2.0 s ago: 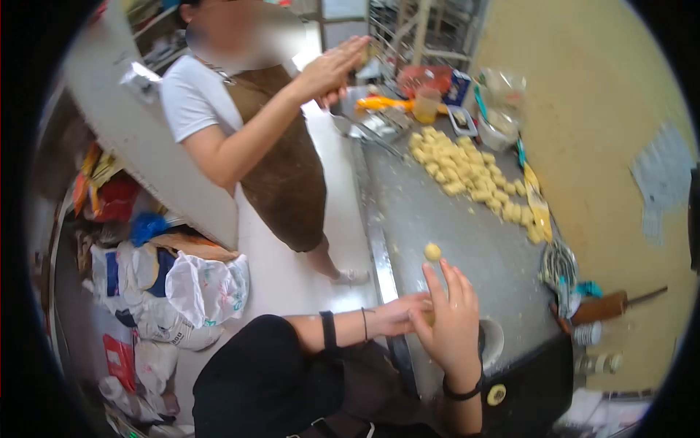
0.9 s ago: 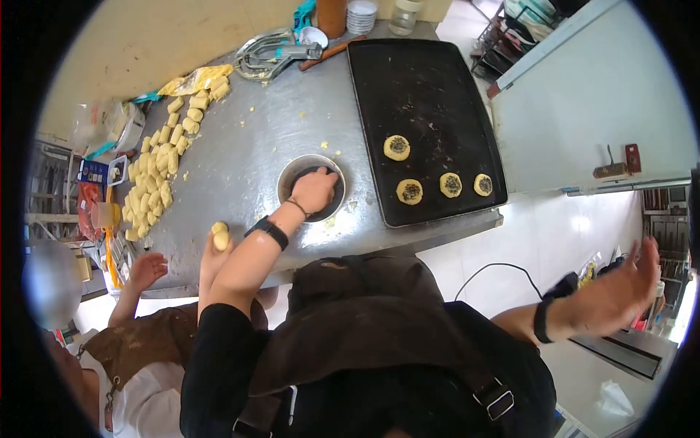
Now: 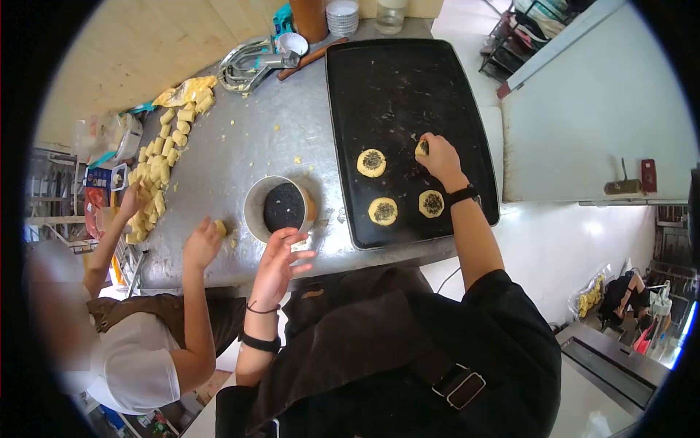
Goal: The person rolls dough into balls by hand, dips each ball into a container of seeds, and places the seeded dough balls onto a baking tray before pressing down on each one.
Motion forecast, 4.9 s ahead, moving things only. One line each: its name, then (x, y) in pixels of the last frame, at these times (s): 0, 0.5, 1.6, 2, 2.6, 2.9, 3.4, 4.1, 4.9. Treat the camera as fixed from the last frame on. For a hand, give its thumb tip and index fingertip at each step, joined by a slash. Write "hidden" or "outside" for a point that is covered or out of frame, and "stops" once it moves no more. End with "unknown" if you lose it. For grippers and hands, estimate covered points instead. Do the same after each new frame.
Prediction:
yellow dough ball: (220, 228) (220, 228) (220, 228) (232, 215) (306, 200) (303, 203) (335, 216) (403, 181) (459, 152)
left hand: (288, 242)/(295, 231) (291, 242)/(295, 232) (205, 250)/(192, 239) (216, 231)/(210, 215) (286, 220)/(289, 205) (289, 219)/(294, 204) (300, 228)/(316, 214) (305, 238)/(314, 226) (224, 255)/(236, 242)
right hand: (418, 157)/(424, 138) (400, 136)/(407, 115) (435, 144)/(449, 132) (420, 183)/(433, 160) (387, 212)/(397, 182) (380, 223)/(388, 190) (325, 245)/(323, 216) (445, 136)/(454, 115) (462, 152)/(482, 141)

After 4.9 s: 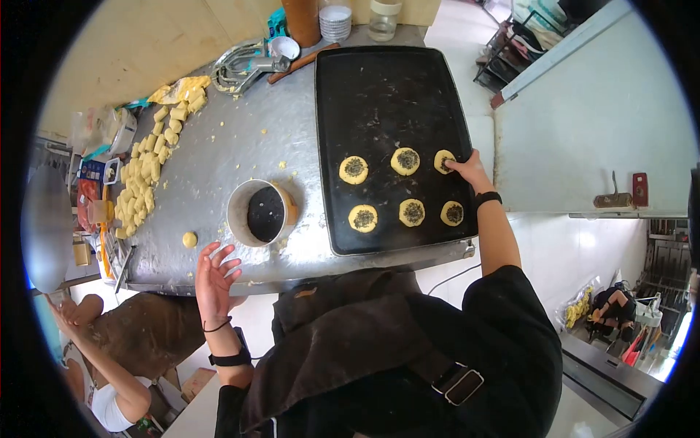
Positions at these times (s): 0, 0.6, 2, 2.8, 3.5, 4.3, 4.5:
yellow dough ball: (189, 239) (189, 239) (281, 205) (322, 157) (349, 129) (342, 129) (342, 129)
yellow dough ball: hidden hidden hidden hidden hidden (155, 168) (152, 195)
left hand: (205, 255)/(217, 244) (189, 251)/(175, 236) (250, 214)/(257, 198) (194, 227)/(199, 222) (158, 172)/(152, 182) (153, 164)/(157, 174) (143, 192)/(151, 187)
right hand: (446, 161)/(468, 151) (460, 156)/(482, 144) (256, 226)/(252, 200) (311, 122)/(318, 102) (354, 130)/(368, 120) (313, 104)/(322, 86) (227, 152)/(218, 122)

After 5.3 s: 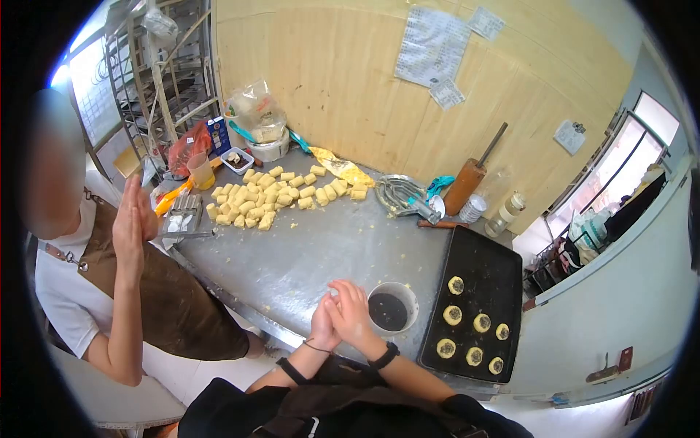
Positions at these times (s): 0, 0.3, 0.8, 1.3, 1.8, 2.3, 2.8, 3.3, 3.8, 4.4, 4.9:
yellow dough ball: hidden hidden (334, 302) (378, 319) (350, 331) (401, 331) (412, 330) (415, 318) (414, 316) (421, 313) (401, 313)
left hand: (326, 290)/(344, 287) (320, 294)/(336, 291) (336, 296)/(342, 268) (370, 341)/(364, 291) (341, 316)/(340, 271) (385, 348)/(377, 301) (386, 318)/(389, 287) (382, 296)/(396, 274) (401, 300)/(415, 298) (400, 295)/(421, 292) (381, 292)/(403, 295)
right hand: (332, 302)/(332, 286) (325, 304)/(320, 288) (347, 314)/(338, 269) (401, 293)/(381, 248) (377, 341)/(355, 296) (411, 299)/(399, 267) (434, 325)/(424, 292) (425, 321)/(421, 288) (419, 304)/(410, 295) (416, 314)/(423, 290) (401, 307)/(399, 296)

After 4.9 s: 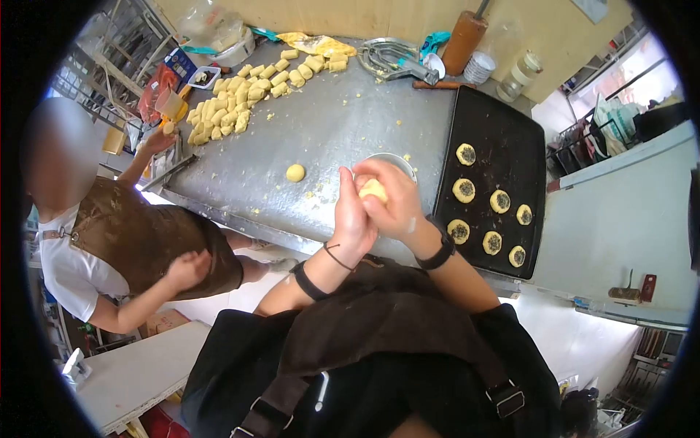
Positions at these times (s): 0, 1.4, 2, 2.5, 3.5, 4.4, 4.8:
yellow dough ball: (373, 193) (329, 211) (361, 204) (345, 197) hidden (392, 214) (447, 193)
left hand: (346, 168)/(377, 169) (299, 205)/(311, 123) (339, 227)/(356, 149) (324, 186)/(353, 191) (392, 197)/(397, 195) (387, 204)/(397, 189) (365, 210)/(383, 205)
right hand: (366, 186)/(363, 171) (361, 222)/(337, 152) (393, 177)/(384, 107) (302, 178)/(316, 107) (485, 210)/(487, 175) (385, 237)/(374, 201) (443, 203)/(442, 176)

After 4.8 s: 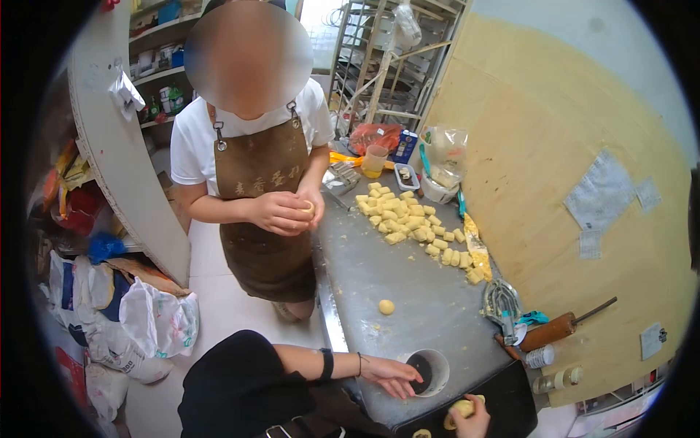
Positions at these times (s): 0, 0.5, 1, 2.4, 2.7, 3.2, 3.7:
yellow dough ball: (463, 408) hidden hidden hidden (489, 427) (489, 428) (548, 399)

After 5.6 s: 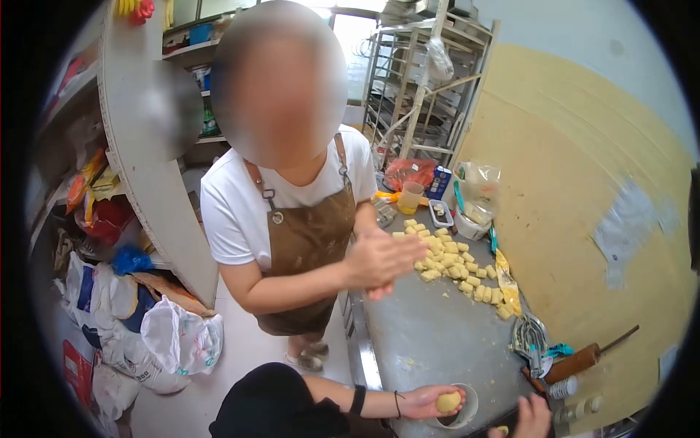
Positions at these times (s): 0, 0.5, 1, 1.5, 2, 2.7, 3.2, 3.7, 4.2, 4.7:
yellow dough ball: (448, 402) (444, 400) (439, 398) (434, 396) (414, 385) (393, 369) (393, 375) (400, 375) (420, 377) (444, 385)

